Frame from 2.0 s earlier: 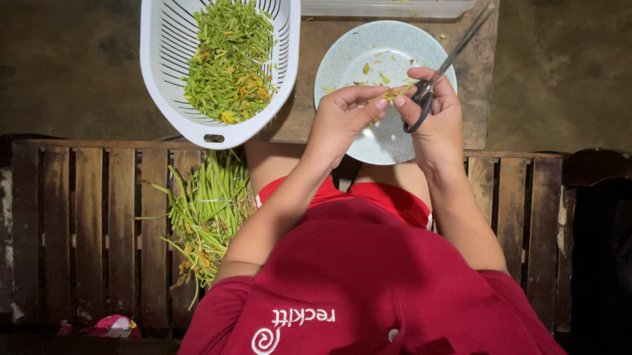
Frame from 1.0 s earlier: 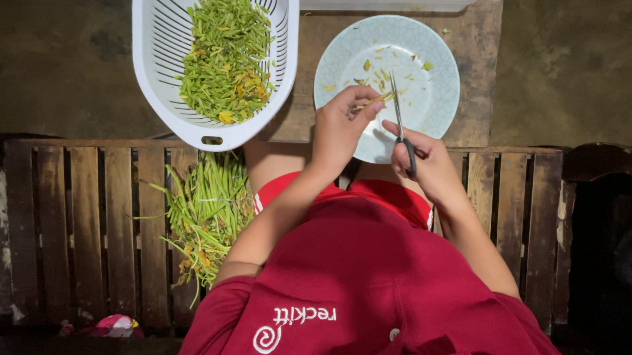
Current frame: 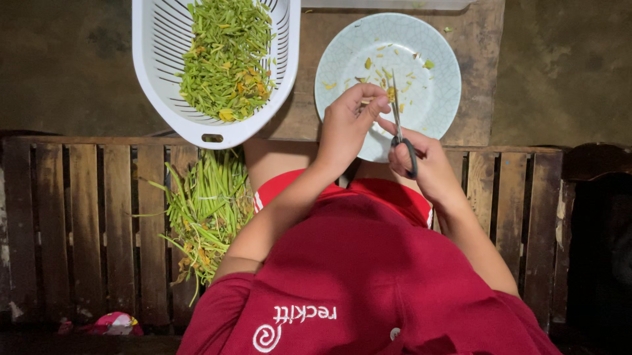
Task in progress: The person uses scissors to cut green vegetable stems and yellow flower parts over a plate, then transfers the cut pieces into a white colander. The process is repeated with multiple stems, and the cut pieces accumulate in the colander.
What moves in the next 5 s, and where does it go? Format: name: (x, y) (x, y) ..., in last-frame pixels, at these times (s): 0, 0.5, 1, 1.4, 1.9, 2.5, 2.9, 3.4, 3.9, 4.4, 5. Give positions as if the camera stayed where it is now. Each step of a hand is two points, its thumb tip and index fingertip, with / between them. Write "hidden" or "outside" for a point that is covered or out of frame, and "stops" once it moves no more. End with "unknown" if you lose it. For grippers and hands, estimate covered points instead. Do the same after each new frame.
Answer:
black-handled scissors: (398, 128) (397, 131) (403, 132) (395, 132) (423, 93) (422, 85) (435, 79) (390, 122) (390, 128) stops
small yellow flower with stem: (389, 94) (384, 91) (381, 96) (386, 99) (391, 108) (381, 106) (385, 97) (384, 86) (384, 94) (385, 94) (382, 87)
left hand: (384, 100)/(384, 98) (377, 94)/(379, 88) (375, 98)/(370, 87) (385, 100)/(382, 99) (386, 104)/(383, 105) (379, 113)/(374, 104) (375, 103)/(375, 97) (377, 92)/(378, 84) (381, 96)/(379, 90) (382, 100)/(381, 96) (381, 95)/(380, 89)
right hand: (399, 147)/(381, 122) (397, 152)/(381, 127) (404, 148)/(385, 131) (390, 151)/(380, 129) (387, 117)/(403, 86) (386, 110)/(397, 83) (395, 104)/(410, 73) (382, 143)/(375, 115) (382, 150)/(376, 122) stops

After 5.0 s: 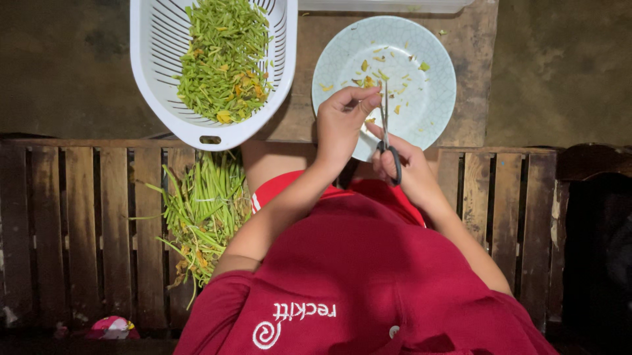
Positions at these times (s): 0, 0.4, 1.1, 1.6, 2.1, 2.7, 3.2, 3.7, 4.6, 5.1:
black-handled scissors: (385, 133) (384, 137) (386, 136) (400, 128) (401, 116) (430, 29) (439, 30) (435, 32) stops
bunch of yellow-green flower buds: hidden hidden hidden hidden hidden outside outside outside outside (400, 14)
left hand: (378, 100)/(377, 93) (380, 105)/(375, 99) (380, 107)/(374, 102) (373, 102)/(367, 93) (375, 74)/(361, 85) outside (328, 5)/outside outside (377, 5)/outside (399, 20)/(392, 15)
right hand: (384, 154)/(371, 125) (386, 156)/(366, 132) (388, 157)/(369, 131) (411, 130)/(379, 129) (403, 130)/(380, 126) (416, 45)/(405, 40) (430, 48)/(415, 43) (426, 51)/(411, 45) stops

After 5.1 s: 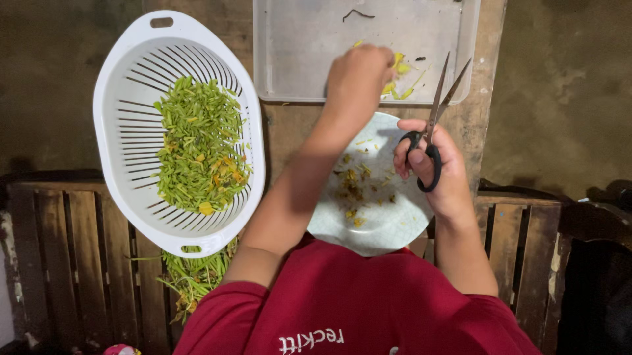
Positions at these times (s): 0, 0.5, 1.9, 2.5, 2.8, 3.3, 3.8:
black-handled scissors: (432, 124) (430, 125) (415, 186) (424, 189) (427, 191) (433, 195) (415, 196)
bunch of yellow-green flower buds: (397, 62) (401, 65) (371, 180) (384, 190) (376, 191) (366, 185) (366, 180)
left hand: (395, 73)/(387, 66) (388, 68)/(384, 64) (367, 207)/(356, 189) (373, 226)/(376, 205) (361, 214)/(366, 198) (362, 201)/(359, 178) (358, 184)/(370, 168)
right hand: (413, 152)/(404, 124) (412, 152)/(405, 124) (379, 199)/(389, 166) (381, 197)/(393, 163) (382, 203)/(395, 167) (377, 199)/(408, 166) (364, 208)/(395, 170)

